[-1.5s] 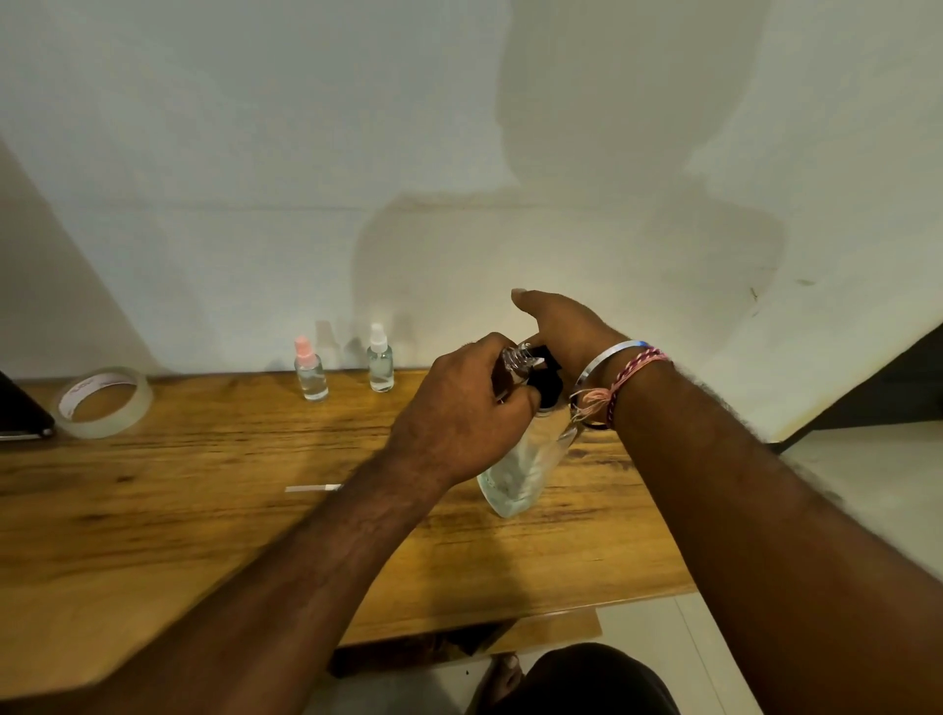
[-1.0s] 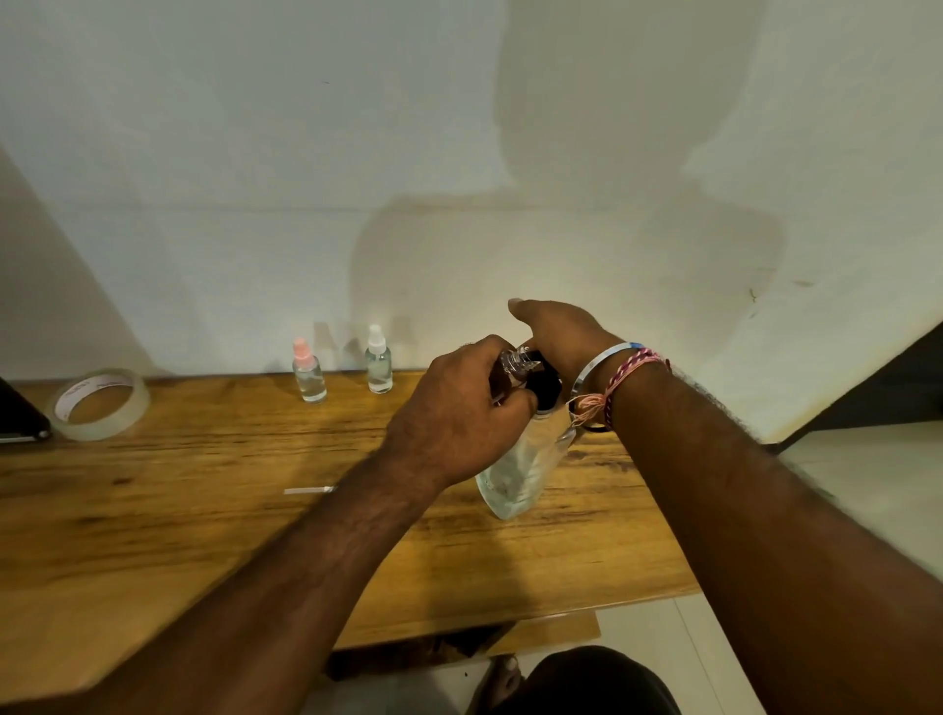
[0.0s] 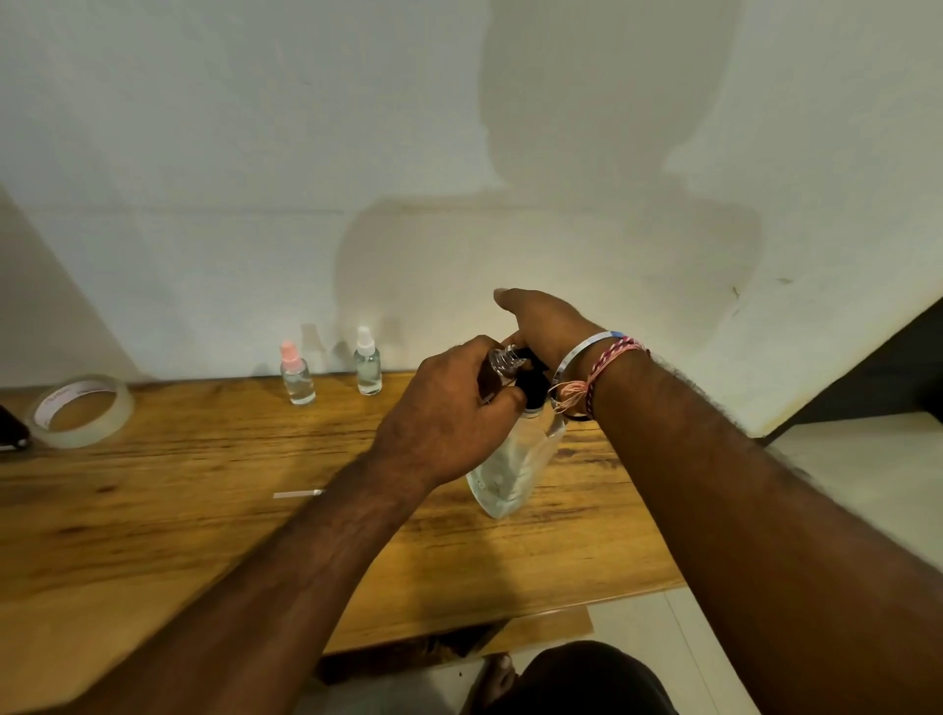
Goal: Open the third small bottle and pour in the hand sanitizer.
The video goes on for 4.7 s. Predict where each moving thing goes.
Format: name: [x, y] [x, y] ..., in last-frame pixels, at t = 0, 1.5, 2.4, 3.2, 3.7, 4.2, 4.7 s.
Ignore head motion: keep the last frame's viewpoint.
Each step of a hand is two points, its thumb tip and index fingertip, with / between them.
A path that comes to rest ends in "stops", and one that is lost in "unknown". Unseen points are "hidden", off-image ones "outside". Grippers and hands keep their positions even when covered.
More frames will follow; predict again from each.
right hand: [498, 291]/[493, 326] [498, 290]/[491, 333] [508, 312]/[507, 327] [481, 297]/[488, 333] [492, 303]/[483, 325] [496, 288]/[489, 344] [494, 296]/[492, 325]

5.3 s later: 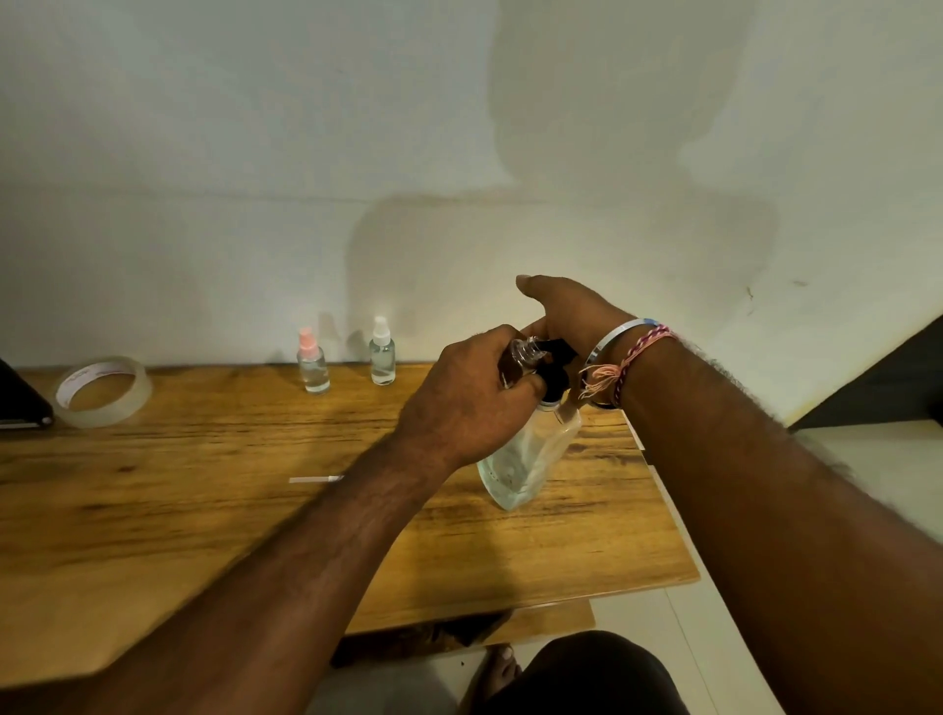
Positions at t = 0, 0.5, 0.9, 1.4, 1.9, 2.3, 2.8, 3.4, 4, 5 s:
left hand: [542, 374]/[536, 363] [539, 375]/[533, 371] [539, 375]/[532, 371] [547, 368]/[538, 360] [544, 374]/[531, 373] [542, 372]/[535, 365] [541, 375]/[535, 366] [541, 375]/[536, 368] [542, 373]/[534, 367] [548, 369]/[545, 330]
right hand: [518, 278]/[514, 325] [515, 288]/[511, 322] [512, 287]/[509, 318] [520, 280]/[515, 325] [511, 293]/[506, 322] [520, 286]/[512, 332] [523, 289]/[515, 336] [515, 285]/[511, 330] [518, 283]/[511, 339] [522, 267]/[515, 306]

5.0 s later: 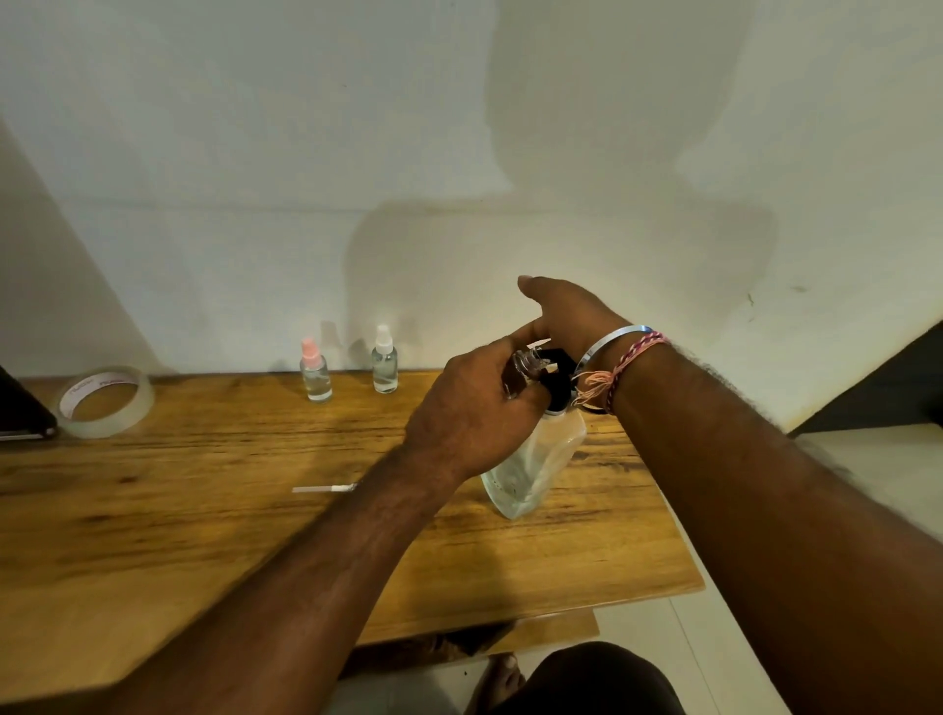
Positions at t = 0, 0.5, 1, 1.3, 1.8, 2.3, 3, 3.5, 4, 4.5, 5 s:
left hand: [550, 378]/[547, 339] [548, 381]/[541, 371] [547, 380]/[545, 351] [546, 379]/[544, 358] [547, 384]/[537, 379] [545, 380]/[543, 358] [546, 381]/[534, 369] [546, 376]/[538, 363] [547, 379]/[538, 365] [547, 380]/[537, 367] [547, 380]/[543, 347]
right hand: [524, 277]/[517, 315] [517, 288]/[510, 331] [529, 282]/[512, 331] [532, 284]/[512, 330] [534, 276]/[514, 339] [542, 264]/[515, 329] [534, 273]/[516, 341] [521, 274]/[516, 327] [521, 288]/[517, 333] [520, 281]/[510, 338] [536, 287]/[516, 337]

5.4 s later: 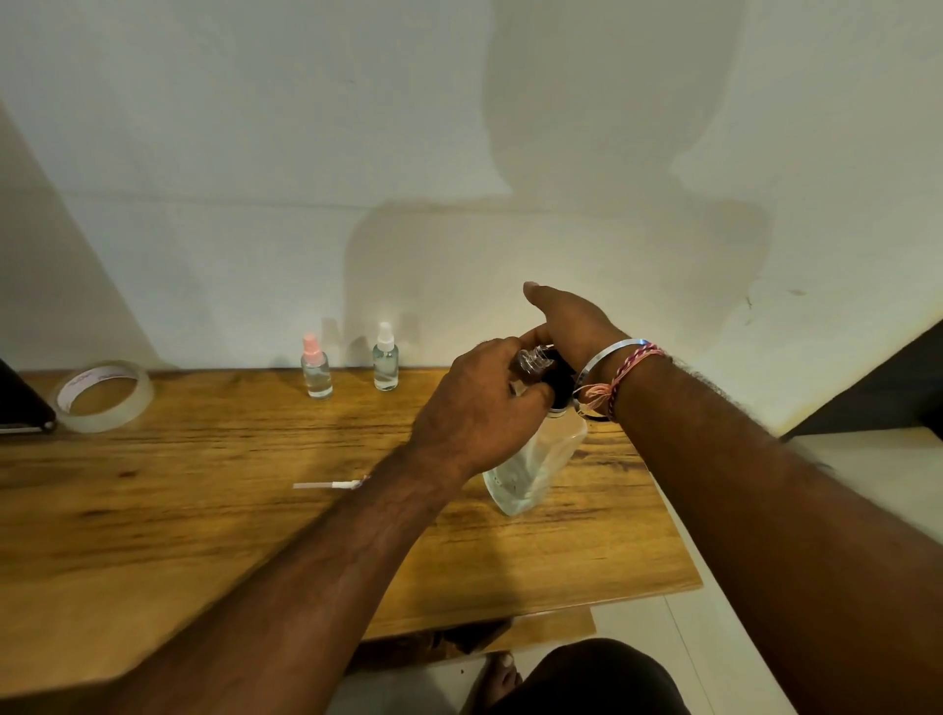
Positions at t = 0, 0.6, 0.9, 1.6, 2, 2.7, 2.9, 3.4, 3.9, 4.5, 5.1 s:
left hand: [551, 376]/[546, 360] [553, 377]/[550, 338] [554, 377]/[551, 320] [549, 378]/[548, 349] [548, 383]/[540, 373] [552, 378]/[552, 330] [552, 376]/[548, 358] [549, 380]/[541, 372] [559, 374]/[553, 326] [548, 382]/[546, 368] [557, 375]/[555, 327]

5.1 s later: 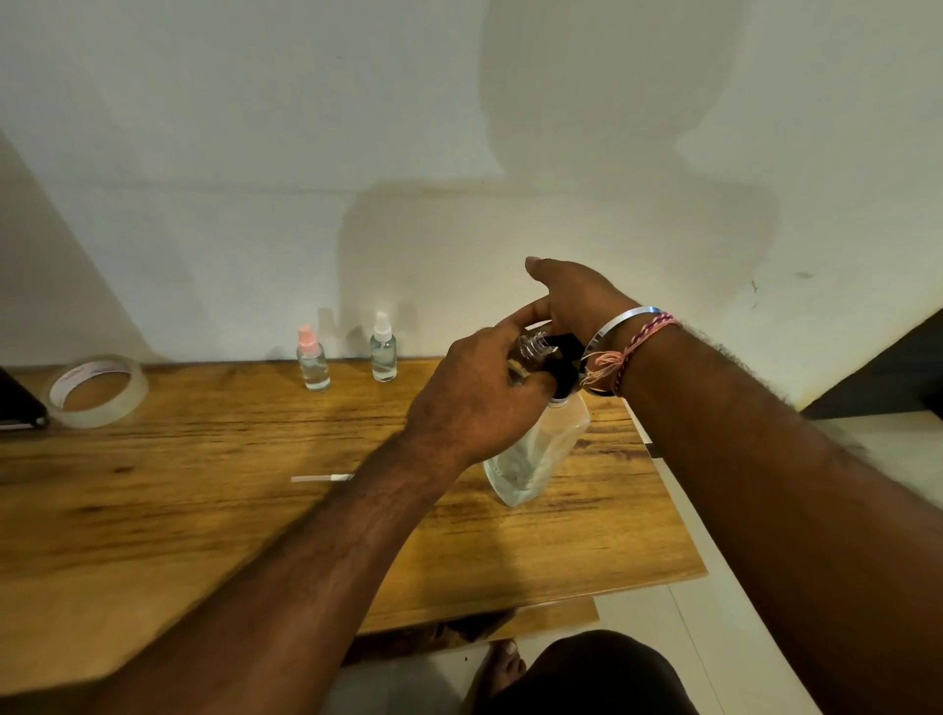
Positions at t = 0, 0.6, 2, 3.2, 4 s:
left hand: [559, 363]/[556, 313] [546, 369]/[542, 363] [555, 366]/[547, 347] [552, 370]/[552, 343] [548, 371]/[549, 357]
right hand: [529, 259]/[515, 305] [527, 268]/[509, 322] stops

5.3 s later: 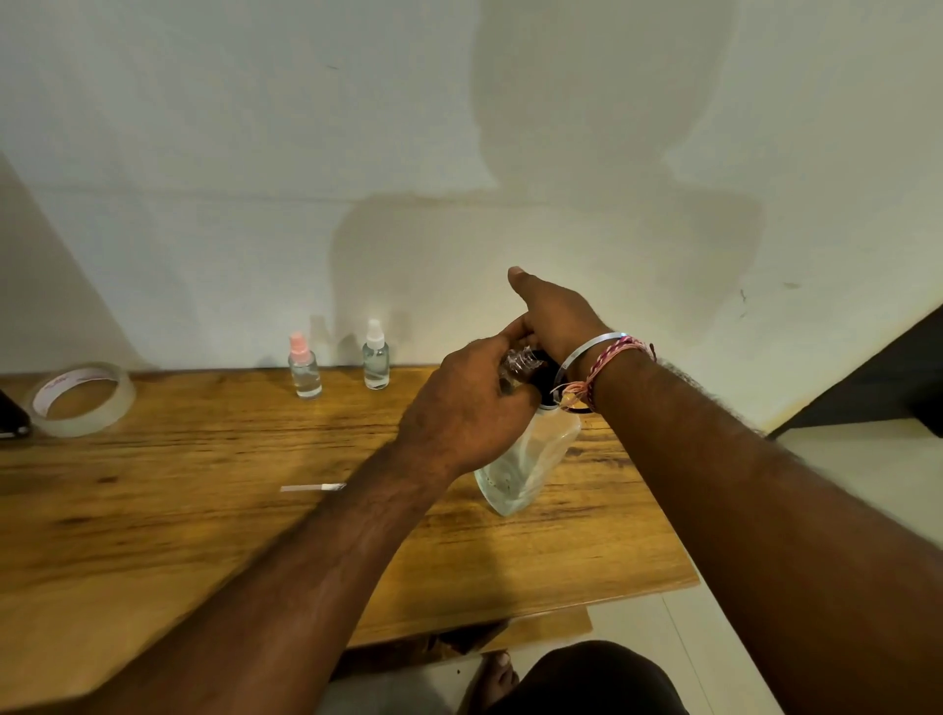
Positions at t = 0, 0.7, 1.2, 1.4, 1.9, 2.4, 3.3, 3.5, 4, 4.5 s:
left hand: [538, 375]/[542, 361] [548, 377]/[547, 343] [545, 376]/[545, 341] [545, 375]/[538, 353] [540, 377]/[535, 370] [553, 372]/[553, 318] [549, 374]/[545, 331] [546, 376]/[546, 333] [533, 381]/[530, 365] [551, 374]/[548, 321]
right hand: [512, 268]/[496, 335] [528, 268]/[519, 310] [530, 251]/[522, 289] [518, 263]/[503, 327] [510, 276]/[500, 338] [514, 260]/[497, 324] [515, 263]/[506, 311] [517, 264]/[506, 312] [501, 274]/[496, 338] [510, 263]/[498, 319]

